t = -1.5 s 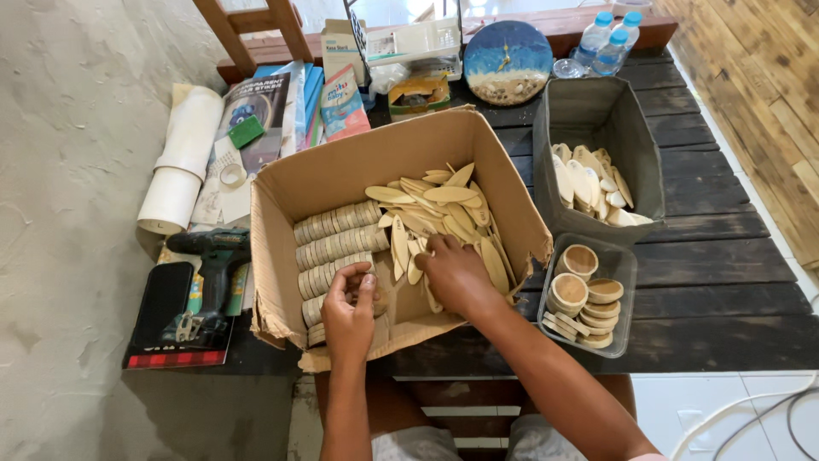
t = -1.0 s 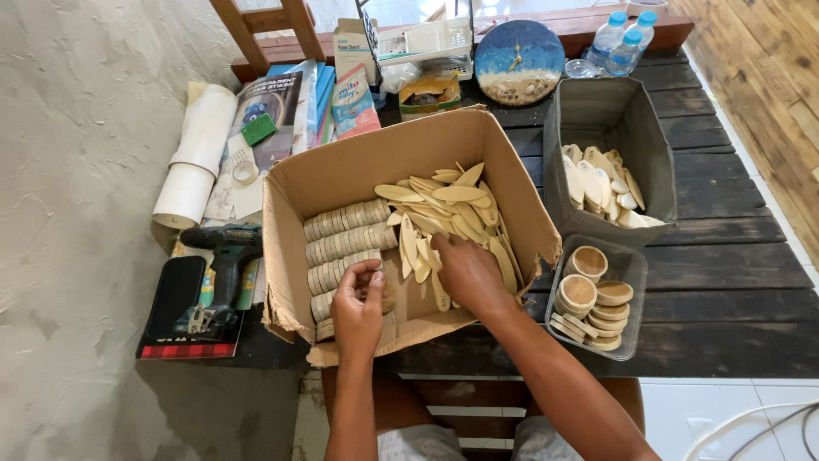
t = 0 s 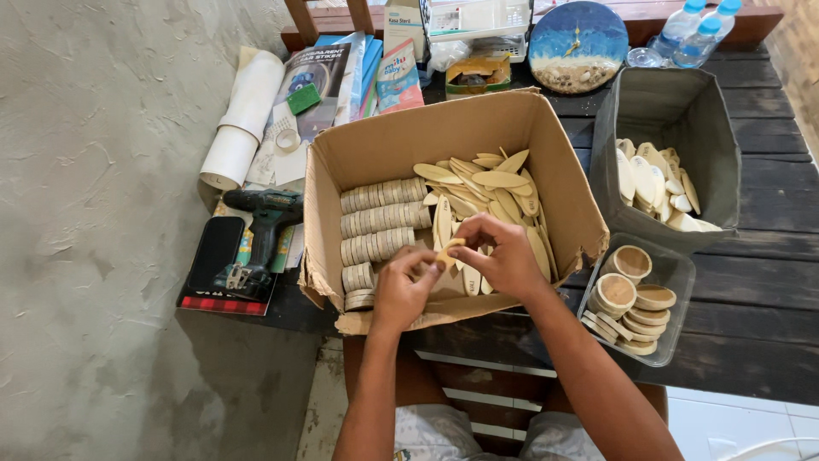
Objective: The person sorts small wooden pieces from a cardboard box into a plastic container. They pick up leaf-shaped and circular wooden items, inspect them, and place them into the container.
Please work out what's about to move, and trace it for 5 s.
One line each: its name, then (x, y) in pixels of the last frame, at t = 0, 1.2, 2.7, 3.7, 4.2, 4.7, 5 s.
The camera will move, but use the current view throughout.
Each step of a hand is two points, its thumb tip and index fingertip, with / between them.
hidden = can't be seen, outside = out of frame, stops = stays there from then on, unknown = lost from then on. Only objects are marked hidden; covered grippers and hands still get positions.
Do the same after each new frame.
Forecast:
leaf-shaped wooden piece: (448, 254) (431, 245) (437, 255) (442, 249) (495, 234) (687, 178) (668, 189)
left hand: (441, 270)/(443, 266) (425, 261)/(422, 231) (417, 259)/(418, 228) (418, 251)/(422, 241) (403, 250)/(412, 243) (411, 250)/(419, 245) (412, 252)/(420, 246)
right hand: (449, 251)/(456, 236) (454, 244)/(446, 233) (437, 270)/(439, 267) (462, 242)/(460, 236) (509, 260)/(511, 247) (695, 190)/(707, 179) (662, 207)/(674, 192)

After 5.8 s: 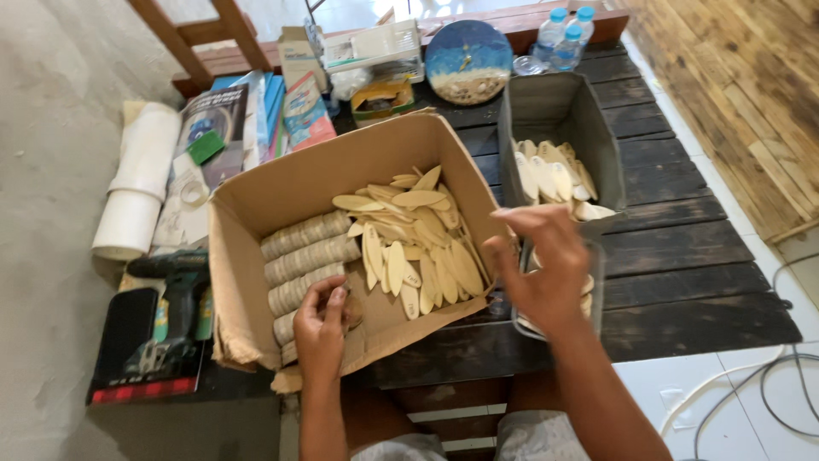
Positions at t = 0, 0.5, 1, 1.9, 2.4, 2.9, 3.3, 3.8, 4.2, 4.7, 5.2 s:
round wooden disc: hidden hidden hidden hidden hidden (338, 287) (346, 293) (353, 279) (354, 281) (355, 281) (499, 312)
left hand: (337, 289)/(346, 283) (283, 307)/(281, 299) (280, 303)/(278, 297) (282, 302)/(282, 297) (283, 302)/(283, 296) (325, 291)/(340, 293) (333, 290)/(345, 296) (349, 304)/(337, 265) (353, 304)/(337, 268) (356, 305)/(340, 268) (340, 299)/(330, 272)
right hand: (489, 238)/(498, 218) (362, 306)/(345, 277) (350, 313)/(336, 284) (337, 327)/(333, 324) (335, 332)/(333, 328) (345, 277)/(345, 278) (348, 317)/(334, 273) (358, 299)/(351, 259) (362, 298)/(352, 261) (361, 301)/(351, 262) (495, 337)/(503, 306)

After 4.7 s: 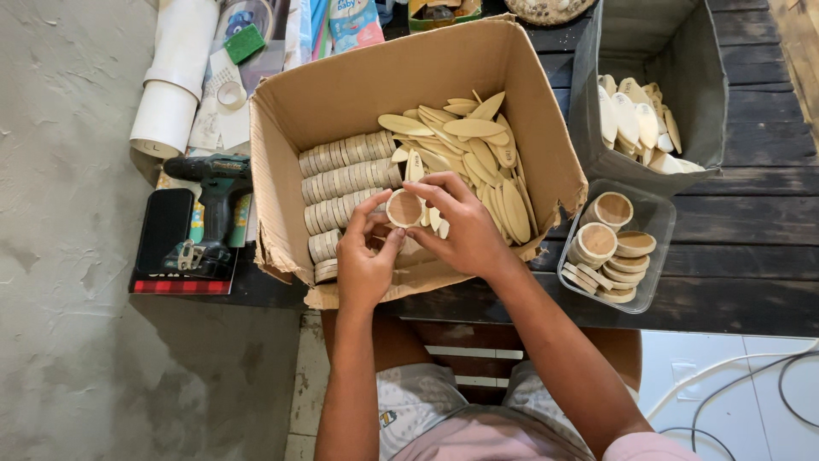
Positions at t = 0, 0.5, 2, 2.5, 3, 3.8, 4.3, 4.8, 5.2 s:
round wooden disc: (404, 207) (568, 261) (635, 251) (635, 244) stops
round wooden disc: (383, 243) (383, 243) (383, 243) (383, 243) (383, 243) (384, 223) (384, 207) stops
left hand: (401, 233)/(390, 192) (386, 225)/(377, 195) (389, 225)/(382, 198) (384, 222)/(377, 199) (317, 221)/(329, 213) (334, 220)/(336, 209) (365, 223)/(363, 191) (367, 219)/(359, 189) (368, 227)/(361, 189)
right hand: (409, 230)/(404, 186) (559, 286)/(573, 254) (630, 263)/(633, 247) (631, 265)/(653, 232) (409, 252)/(405, 234) (395, 250)/(391, 221) (387, 227)/(383, 187) stops

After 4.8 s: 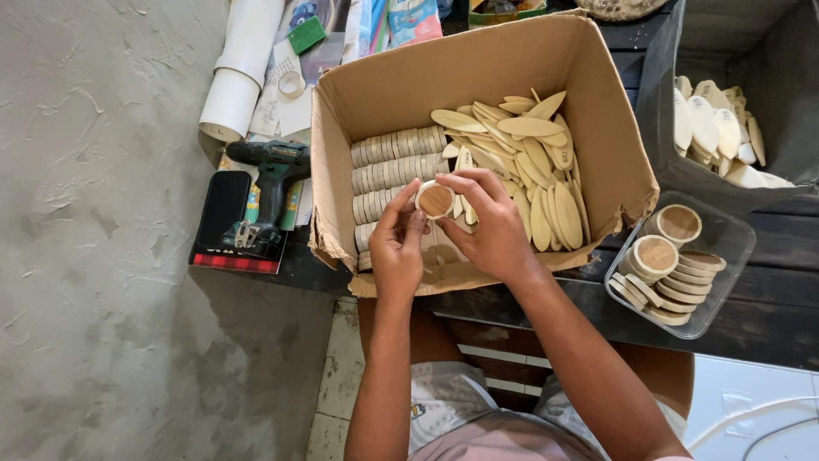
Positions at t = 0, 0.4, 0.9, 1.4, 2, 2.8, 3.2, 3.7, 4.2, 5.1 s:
round wooden disc: (435, 200) (432, 196) (442, 197) (434, 196) (438, 203) (529, 286) (731, 267) (708, 257) (705, 251) (705, 251)
left hand: (420, 212)/(415, 182) (420, 221)/(416, 182) (429, 214)/(430, 199) (418, 213)/(417, 186) (418, 215)/(417, 210) (414, 209)/(426, 214) (419, 215)/(427, 212) (422, 214)/(430, 213) (401, 214)/(412, 218) (390, 232)/(413, 244)
right hand: (443, 218)/(438, 178) (437, 217)/(438, 177) (452, 199)/(441, 176) (438, 217)/(435, 169) (445, 216)/(442, 177) (522, 309)/(539, 270) (722, 282)/(738, 258) (699, 268)/(715, 254) (701, 275)/(728, 256) (405, 263)/(403, 249)

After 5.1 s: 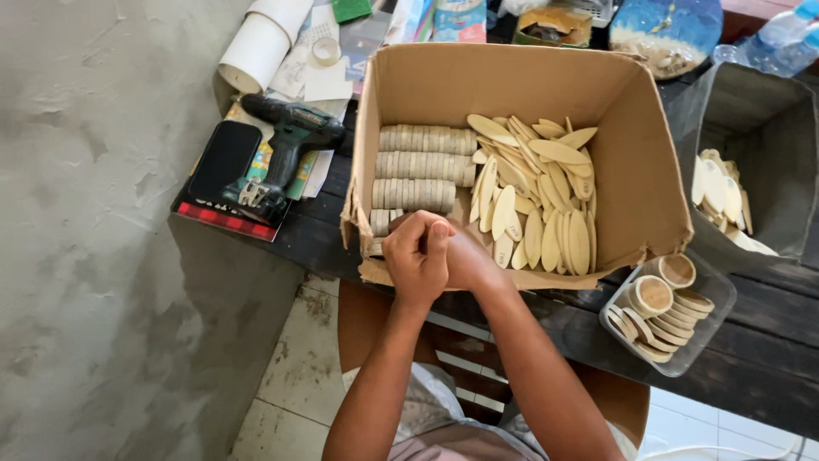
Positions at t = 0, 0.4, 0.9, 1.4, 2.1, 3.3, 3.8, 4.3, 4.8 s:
round wooden disc: hidden hidden hidden hidden (432, 230) (500, 208) (501, 207) (502, 219) (493, 214)
left hand: (441, 218)/(453, 236) (438, 214)/(451, 234) (433, 213)/(450, 234) (433, 214)/(450, 234) (406, 216)/(425, 229) (484, 226)/(485, 185) (488, 226)/(488, 184) (488, 223)/(492, 219) (502, 231)/(485, 195)
right hand: (422, 255)/(420, 241) (403, 251)/(410, 236) (412, 268)/(421, 253) (411, 271)/(420, 259) (431, 241)/(430, 224) (508, 228)/(521, 188) (504, 230)/(518, 191) (516, 218)/(512, 233) (520, 225)/(522, 198)

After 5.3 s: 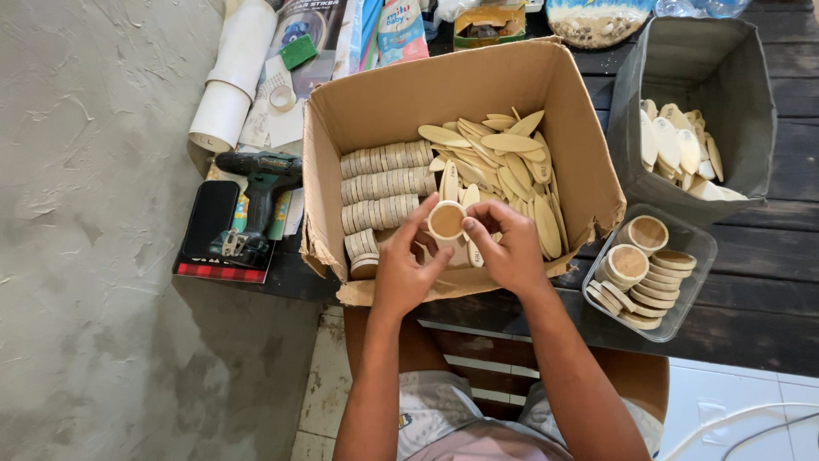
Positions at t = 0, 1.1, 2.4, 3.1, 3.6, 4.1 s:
round wooden disc: (447, 220) (450, 220) (457, 243) (685, 261) (676, 261) (660, 256)
left hand: (453, 252)/(435, 193) (447, 236)/(439, 216) (410, 220)/(443, 224) (430, 226)/(447, 225) (439, 230)/(449, 225) (472, 282)/(474, 284)
right hand: (465, 219)/(463, 219) (471, 213)/(460, 231) (453, 264)/(458, 220) (681, 277)/(693, 257) (679, 275)/(679, 258) (644, 256)/(658, 242)

